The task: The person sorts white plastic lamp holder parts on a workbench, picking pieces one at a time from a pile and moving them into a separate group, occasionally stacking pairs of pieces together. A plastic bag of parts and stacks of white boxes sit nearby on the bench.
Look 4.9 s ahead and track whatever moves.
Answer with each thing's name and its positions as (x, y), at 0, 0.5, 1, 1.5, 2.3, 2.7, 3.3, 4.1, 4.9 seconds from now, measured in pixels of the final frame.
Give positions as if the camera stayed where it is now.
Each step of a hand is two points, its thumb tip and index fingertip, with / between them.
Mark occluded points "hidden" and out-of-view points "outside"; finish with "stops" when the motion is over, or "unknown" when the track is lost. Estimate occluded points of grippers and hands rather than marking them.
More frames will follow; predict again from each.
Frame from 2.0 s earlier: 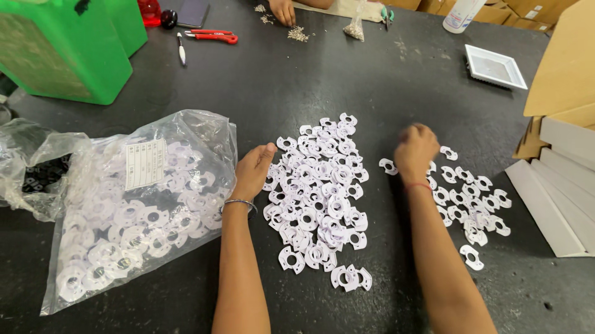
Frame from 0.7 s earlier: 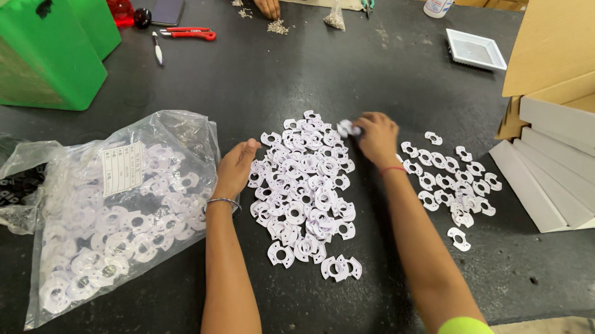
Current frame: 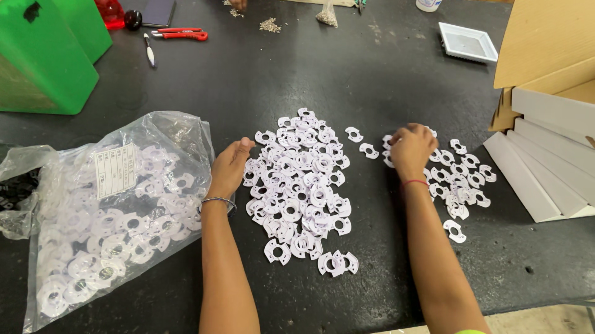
white plastic lamp holder part: (341, 161) (341, 161) (341, 161) (356, 157) (388, 159) (398, 163) hidden hidden hidden
right hand: (396, 142)/(390, 139) (360, 152)/(363, 144) (363, 167)/(355, 161) (383, 164)/(368, 157) (395, 156)/(390, 151) (344, 164)/(343, 148) (348, 186)/(345, 182) (328, 175)/(327, 165) (356, 168)/(351, 155)

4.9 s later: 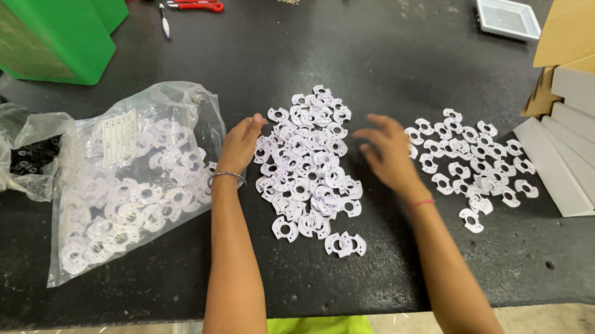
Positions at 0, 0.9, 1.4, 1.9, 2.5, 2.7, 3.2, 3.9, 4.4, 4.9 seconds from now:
white plastic lamp holder part: hidden (340, 149) (396, 146) stops
white plastic lamp holder part: hidden hidden (334, 176) (374, 177) (374, 177) (374, 177) hidden hidden hidden hidden
white plastic lamp holder part: (351, 208) (351, 208) (351, 208) (351, 208) (351, 208) (351, 208) (351, 208) (353, 207) (416, 185) (416, 185)
right hand: (369, 149)/(364, 135) (362, 158)/(350, 150) (338, 178)/(344, 166) (394, 149)/(399, 141) (389, 155)/(396, 150) (386, 164)/(394, 151) (361, 186)/(364, 172) (361, 208)/(365, 194) (343, 190)/(346, 178) (393, 165)/(395, 162)

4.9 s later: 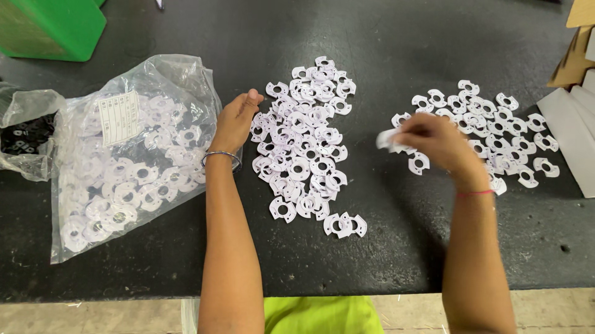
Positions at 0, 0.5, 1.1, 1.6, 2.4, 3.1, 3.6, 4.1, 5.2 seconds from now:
right hand: (397, 141)/(399, 138) (350, 192)/(338, 179) (359, 175)/(349, 164) (354, 182)/(348, 177) (374, 180)/(363, 168) (378, 162)/(376, 145) (351, 183)/(336, 174) (396, 173)/(390, 167) (338, 229)/(343, 213)

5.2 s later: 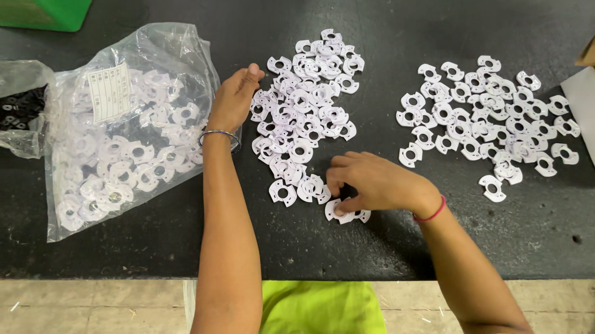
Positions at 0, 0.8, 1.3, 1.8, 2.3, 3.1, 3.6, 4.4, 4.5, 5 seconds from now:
white plastic lamp holder part: hidden (312, 188) (312, 188) (350, 166) (439, 174) stops
white plastic lamp holder part: hidden (322, 191) (322, 191) (322, 191) (334, 187) hidden hidden hidden hidden hidden
right hand: (339, 212)/(344, 196) (369, 200)/(362, 181) (351, 161)/(350, 146) (357, 165)/(348, 156) (337, 186)/(330, 177) (348, 135)/(354, 122) (404, 122)/(398, 112) (401, 71)/(421, 47) (404, 64)/(422, 43) (326, 62)/(340, 35)

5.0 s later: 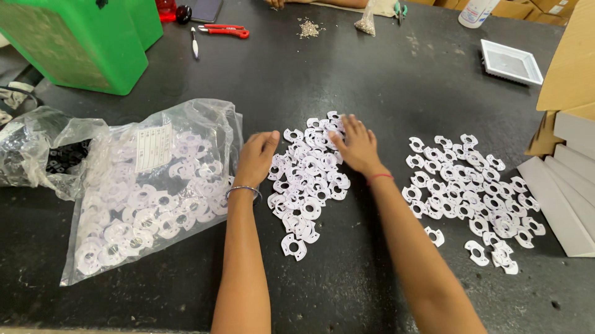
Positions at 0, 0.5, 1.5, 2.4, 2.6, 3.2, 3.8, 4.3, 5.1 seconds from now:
white plastic lamp holder part: hidden (314, 221) (314, 221) (314, 221) (314, 221) (337, 199) hidden hidden hidden
left hand: (275, 134)/(273, 136) (237, 131)/(239, 137) (248, 133)/(250, 140) stops
right hand: (332, 136)/(343, 116) (289, 184)/(291, 160) (361, 189)/(360, 172) (368, 178)/(368, 169) (329, 210)/(327, 192) (343, 196)/(337, 192) (363, 168)/(367, 149) (312, 220)/(302, 209) (318, 224)/(311, 208)

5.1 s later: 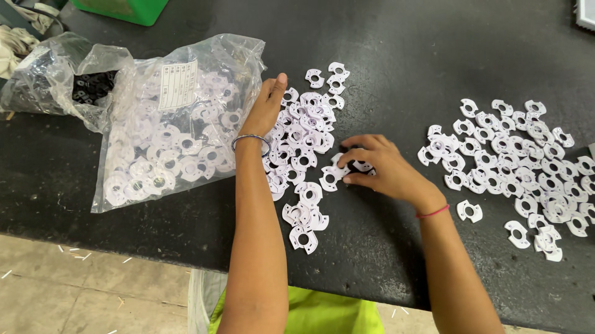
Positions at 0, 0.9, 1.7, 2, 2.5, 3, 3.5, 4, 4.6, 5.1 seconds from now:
white plastic lamp holder part: (314, 78) (314, 78) (314, 78) (314, 78) (314, 78) (314, 78) (358, 156) (364, 176) stops
white plastic lamp holder part: hidden hidden hidden hidden hidden hidden hidden (324, 146) (324, 144) (376, 150)
right hand: (344, 184)/(338, 166) (323, 178)/(314, 163) (342, 162)/(345, 143) (335, 174)/(339, 156) (426, 128)/(433, 110) (330, 86)/(334, 67) (360, 136)/(348, 120) (394, 147)/(384, 134) (315, 157)/(323, 135) (375, 168)/(373, 141)

